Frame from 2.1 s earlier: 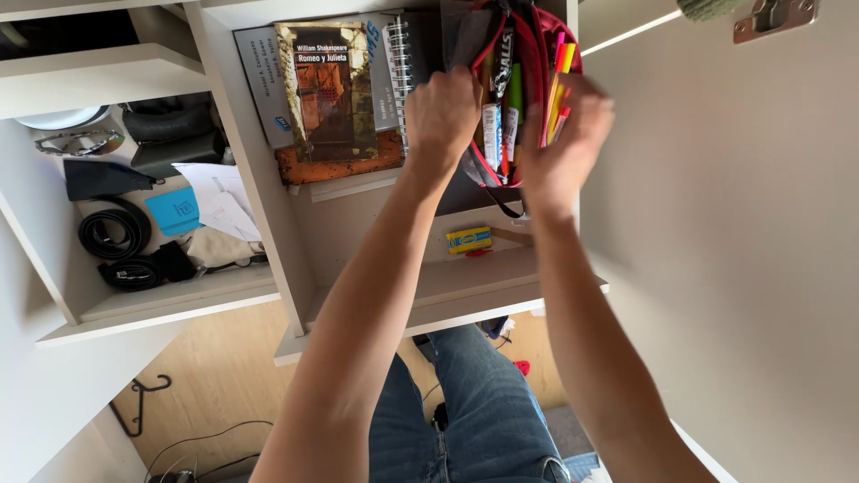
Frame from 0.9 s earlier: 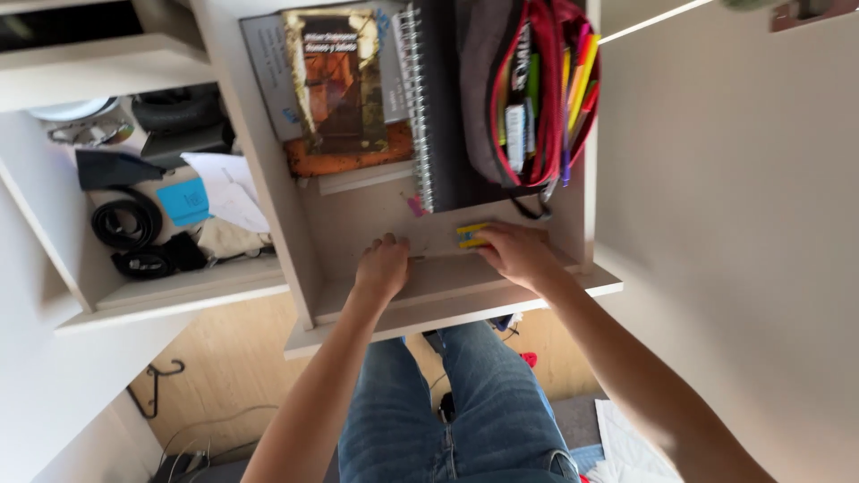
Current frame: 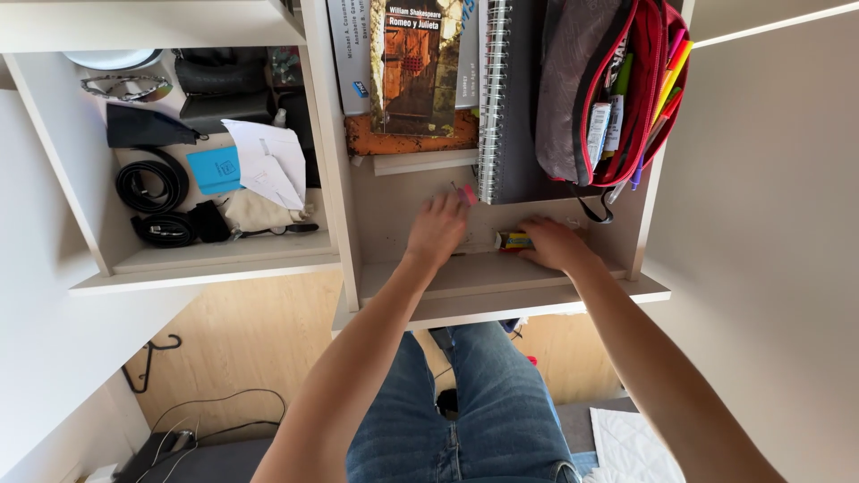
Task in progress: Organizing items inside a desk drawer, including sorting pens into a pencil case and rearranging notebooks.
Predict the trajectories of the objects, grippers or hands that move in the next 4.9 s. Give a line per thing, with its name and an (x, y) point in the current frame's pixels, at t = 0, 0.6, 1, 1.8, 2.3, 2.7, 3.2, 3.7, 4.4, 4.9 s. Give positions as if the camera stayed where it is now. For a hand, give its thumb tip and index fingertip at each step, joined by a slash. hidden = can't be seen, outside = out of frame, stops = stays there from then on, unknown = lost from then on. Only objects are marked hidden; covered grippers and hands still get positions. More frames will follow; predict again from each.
small yellow and blue box: (515, 240) (520, 228) (520, 228) (520, 228) (525, 221) (477, 237) (466, 198) (519, 220) (571, 233) (577, 229)
clear pen: hidden hidden hidden hidden (498, 269) (502, 264) (492, 200) (535, 177) (601, 201) (613, 207)
left hand: (456, 220)/(459, 215) (449, 222)/(446, 220) (420, 258)/(423, 261) (476, 224)/(488, 219) (518, 240)/(531, 225) (469, 231)/(467, 222) (469, 192)/(460, 198) (493, 217)/(504, 205) (509, 231)/(510, 225) (528, 227)/(522, 230)
right hand: (519, 255)/(520, 230) (497, 191)/(493, 177) (464, 248)/(458, 240) (455, 272)/(459, 265) (513, 276)/(521, 273) (515, 272)/(521, 266) (485, 212)/(485, 221) (519, 212)/(500, 196) (571, 219)/(562, 229) (564, 221)/(560, 225)

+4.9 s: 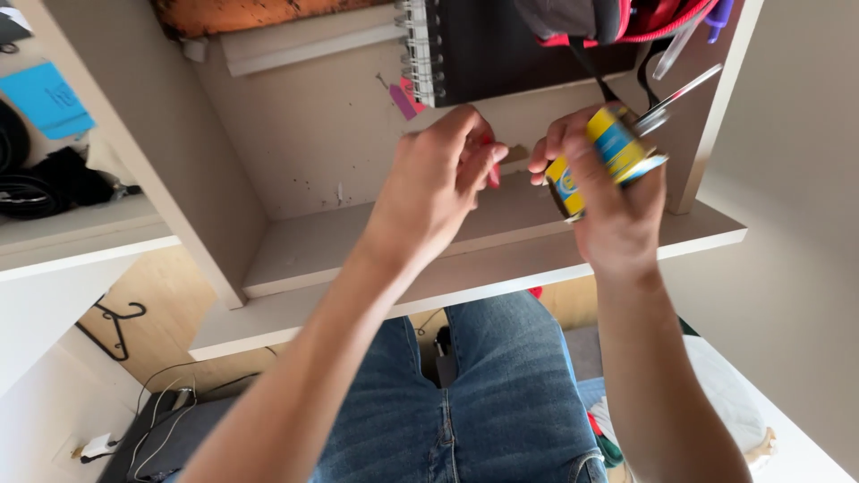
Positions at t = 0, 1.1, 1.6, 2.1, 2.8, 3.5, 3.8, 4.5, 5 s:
small yellow and blue box: (599, 160) hidden hidden outside (447, 191) (503, 168) (553, 159) (697, 142) (680, 150)
small red item: (491, 161) (408, 171) hidden hidden hidden hidden hidden hidden hidden
pink and purple sticky flags: (405, 98) (405, 98) (405, 98) hidden hidden (367, 53) stops
left hand: (503, 155)/(492, 162) (440, 132)/(438, 88) (339, 164)/(336, 140) (397, 105)/(404, 104) (408, 113)/(412, 107) (346, 90)/(357, 82) (306, 175)/(310, 179) (526, 162)/(538, 165) (428, 159)/(444, 134)

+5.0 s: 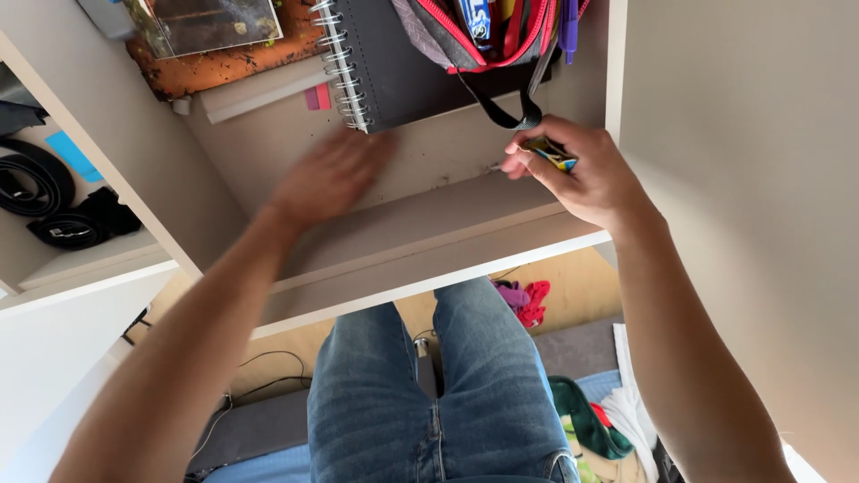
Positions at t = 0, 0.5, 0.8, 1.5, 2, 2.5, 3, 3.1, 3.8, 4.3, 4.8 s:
small yellow and blue box: (550, 153) (516, 176) (539, 174) (587, 193) (581, 218) (573, 225) (521, 200) (522, 221) (618, 440) (643, 460) (613, 330)
brown cardboard strip: hidden hidden hidden hidden hidden hidden (475, 206) (472, 231) (569, 392) (602, 447) (582, 326)
left hand: (375, 174)/(387, 151) (450, 178)/(471, 137) (521, 174)/(536, 163) (410, 192)/(443, 161) (456, 187)/(472, 179) (396, 181)/(403, 180) (388, 162)/(397, 166) (419, 194)/(429, 200) (678, 479)/(673, 482) (647, 436)/(654, 435) (585, 233)/(588, 219)
right hand: (517, 157)/(507, 150) (487, 178)/(472, 171) (508, 180)/(495, 165) (552, 191)/(538, 173) (543, 202)/(533, 190) (535, 210)/(526, 198) (507, 161)/(493, 153) (525, 171)/(511, 165) (629, 430)/(611, 420) (659, 444)/(649, 440) (622, 316)/(612, 313)

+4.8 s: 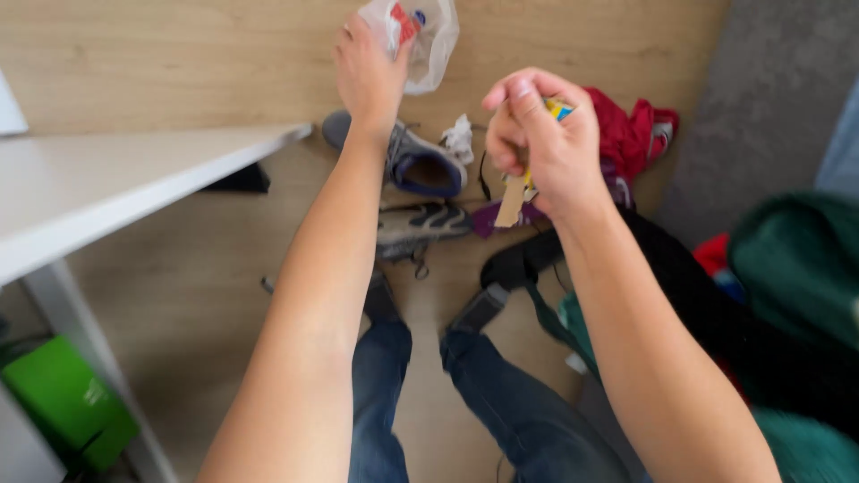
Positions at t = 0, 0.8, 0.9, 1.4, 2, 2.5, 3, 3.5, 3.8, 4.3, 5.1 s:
small yellow and blue box: (553, 118) outside outside hidden outside outside outside outside outside outside outside
white plastic bag: (413, 40) (466, 330) outside hidden outside outside outside outside outside outside outside
right hand: (513, 75)/(492, 109) (400, 248)/(387, 198) (335, 407)/(331, 317) unknown

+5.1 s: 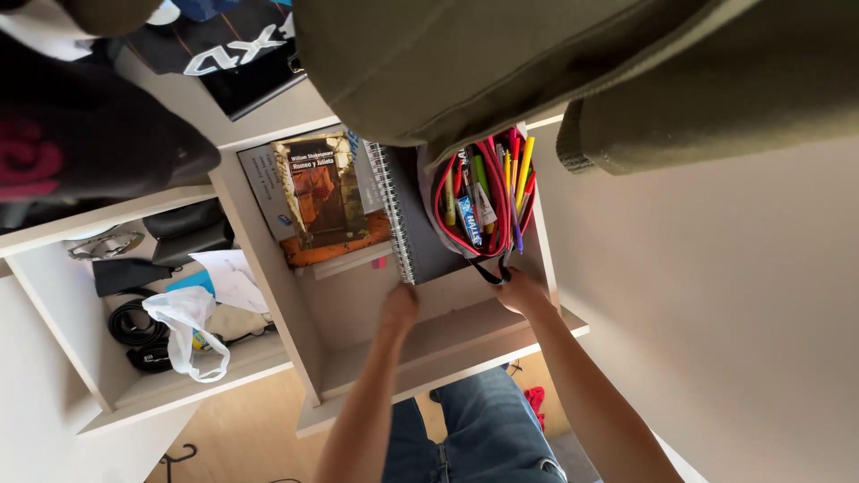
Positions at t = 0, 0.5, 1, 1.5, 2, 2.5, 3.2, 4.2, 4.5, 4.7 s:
red and gray pencil case: (479, 192) (479, 192) (478, 191) (451, 230) (366, 340) (361, 326) (365, 327) (375, 322) stops
black spiral notebook: (423, 221) (423, 221) (423, 221) (423, 221) (423, 221) (423, 221) (423, 221) (445, 197) stops
left hand: (411, 295)/(411, 299) (390, 268)/(397, 265) (445, 199)/(438, 213) (443, 260)/(444, 290) (381, 377)/(396, 406) (366, 357)/(381, 373) (404, 356)/(408, 373) (358, 343)/(345, 332) (408, 311)/(383, 271) (410, 315)/(388, 281)
right hand: (491, 284)/(495, 282) (537, 241)/(535, 227) (517, 200)/(530, 194) (490, 244)/(502, 250) (403, 318)/(412, 323) (382, 313)/(394, 319) (380, 315)/(384, 311) (442, 261)/(448, 274) (464, 253)/(451, 271) (467, 251)/(457, 274)

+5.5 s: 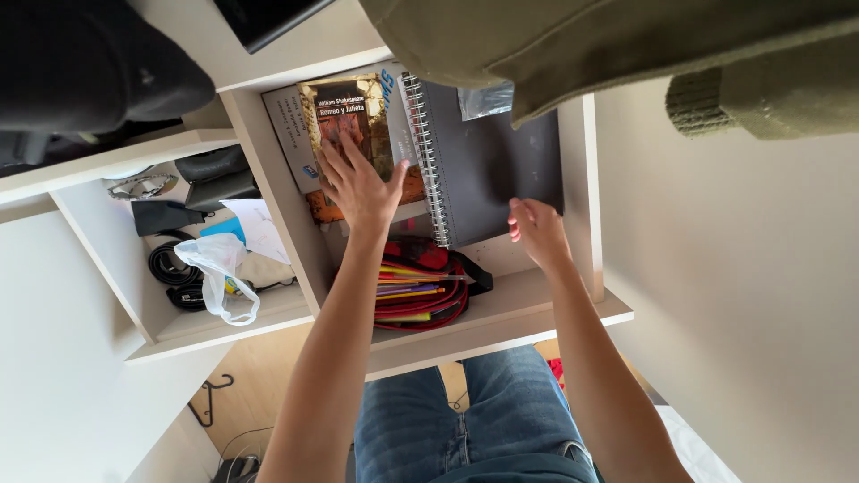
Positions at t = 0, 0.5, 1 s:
Romeo y Julieta paperback: (346, 130) (356, 150) (370, 192)
left hand: (402, 168)/(353, 138) (392, 180)/(403, 165) (365, 246)/(416, 224)
right hand: (513, 204)/(507, 226) (504, 259)/(496, 271) (492, 295)/(479, 309)

